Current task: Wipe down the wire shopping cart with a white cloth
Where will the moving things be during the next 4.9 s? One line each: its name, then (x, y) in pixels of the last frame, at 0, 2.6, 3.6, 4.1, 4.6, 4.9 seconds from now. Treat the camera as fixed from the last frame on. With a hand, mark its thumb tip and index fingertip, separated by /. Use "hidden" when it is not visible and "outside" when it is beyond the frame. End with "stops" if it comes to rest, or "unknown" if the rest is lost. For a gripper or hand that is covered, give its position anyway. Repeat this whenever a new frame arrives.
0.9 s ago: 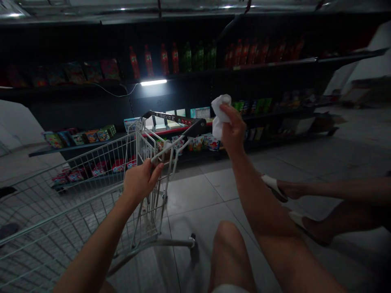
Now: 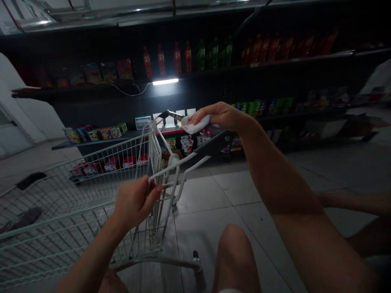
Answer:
wire shopping cart: (107, 199) (143, 180) (142, 176) (141, 176) (144, 174) (140, 176)
white cloth: (195, 124) (151, 132) (170, 145) (128, 159) (138, 155) (143, 153)
left hand: (159, 186)/(153, 193) (125, 164)/(99, 164) (113, 165)/(109, 157) (103, 162)/(93, 165) (111, 161)/(105, 161) (110, 161)/(104, 162)
right hand: (200, 120)/(196, 125) (159, 154)/(142, 141) (172, 147)/(172, 129) (138, 160)/(125, 156) unknown

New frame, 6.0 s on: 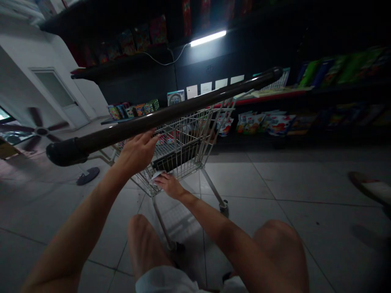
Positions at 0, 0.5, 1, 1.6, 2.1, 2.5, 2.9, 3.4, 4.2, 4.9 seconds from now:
white cloth: (158, 176) (179, 147) (185, 123) (206, 119) (204, 141) (201, 132) (215, 121) (201, 161) (211, 165) (219, 164)
left hand: (153, 146)/(160, 137) (166, 138)/(167, 126) (168, 129)/(170, 125) (186, 127)/(179, 121) (181, 128)/(177, 122) (176, 132)/(170, 125) (176, 131)/(170, 125) (173, 132)/(167, 126) (170, 135)/(162, 129) (221, 132)/(212, 119)
right hand: (159, 184)/(151, 182) (180, 155)/(172, 147) (187, 133)/(181, 118) (202, 131)/(200, 114) (204, 148)/(199, 135) (202, 143)/(196, 130) (215, 132)/(212, 114) (201, 170)/(198, 158) (213, 175)/(208, 162) (219, 173)/(211, 164)

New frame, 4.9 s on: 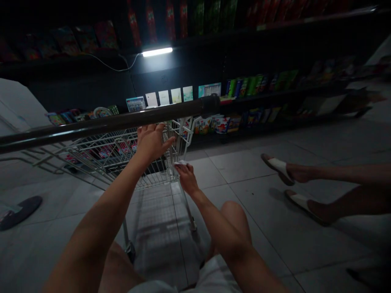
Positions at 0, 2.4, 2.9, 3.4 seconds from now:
white cloth: (180, 165) (155, 180) (148, 156) (153, 143)
left hand: (174, 138)/(165, 127) (132, 161)/(121, 155) (125, 166)/(115, 160) (120, 169)/(114, 157)
right hand: (182, 173)/(173, 166) (159, 183)/(148, 177) (151, 166)/(141, 161) (158, 155)/(147, 145)

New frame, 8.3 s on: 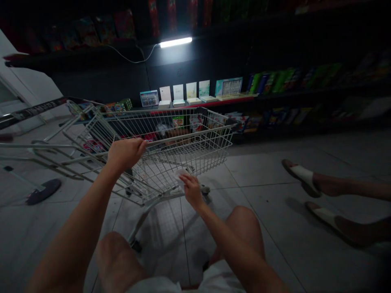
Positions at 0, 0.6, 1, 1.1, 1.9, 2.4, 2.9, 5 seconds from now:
wire shopping cart: (159, 155) (157, 154) (157, 152) (157, 154) (147, 149) stops
white cloth: (182, 176) (186, 131) (209, 126) (192, 128) (182, 132) (205, 154) (194, 150) (203, 141)
left hand: (146, 143)/(140, 149) (140, 142)/(136, 147) (142, 143)/(136, 147) (141, 143)/(136, 146) (134, 141)/(130, 145) (167, 136)/(161, 138) (179, 135)/(172, 138) (182, 140)/(174, 143)
right hand: (186, 184)/(178, 176) (190, 140)/(182, 131) (210, 133)/(203, 126) (193, 136)/(186, 129) (188, 141)/(178, 131) (201, 162)/(204, 150) (192, 160)/(192, 148) (200, 152)/(203, 137)

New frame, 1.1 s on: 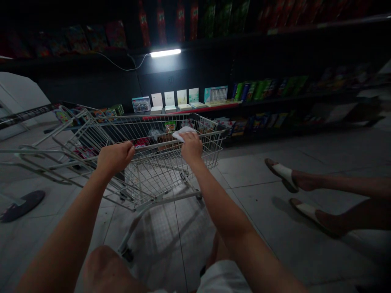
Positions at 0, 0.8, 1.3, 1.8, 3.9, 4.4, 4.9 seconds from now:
wire shopping cart: (150, 159) (140, 154) (140, 152) (139, 151) (138, 154) (138, 157) (135, 156)
white cloth: (184, 133) (175, 137) (196, 158) (187, 154) (194, 145) (197, 186) (196, 186)
left hand: (134, 148)/(129, 152) (127, 147)/(123, 151) (160, 141)/(153, 143) (171, 140)/(164, 143) (174, 144)/(167, 147) (167, 149)/(158, 152) (156, 151)/(148, 154)
right hand: (185, 141)/(178, 134) (180, 146)/(170, 136) (193, 165)/(196, 154) (185, 164)/(184, 152) (192, 155)/(194, 142) (195, 191)/(195, 180) (200, 177)/(202, 178)

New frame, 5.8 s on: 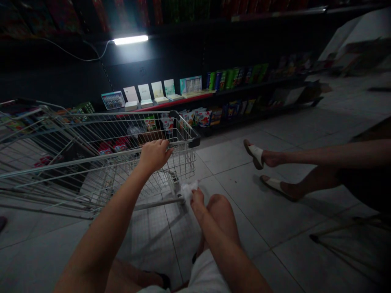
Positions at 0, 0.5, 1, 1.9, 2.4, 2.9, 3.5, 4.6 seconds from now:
wire shopping cart: (101, 163) (94, 166) (87, 169) (77, 176) (78, 178) (93, 170) (95, 174) (86, 173)
white cloth: (191, 160) (205, 140) (170, 158) (153, 156) (163, 157) (163, 186) (157, 206) (160, 144)
left hand: (172, 148)/(166, 146) (163, 157)/(158, 154) (145, 166)/(140, 167) (151, 191)/(143, 193) (156, 206)/(142, 207) (153, 194)/(142, 197) (149, 195)/(140, 198) (137, 190)/(128, 196)

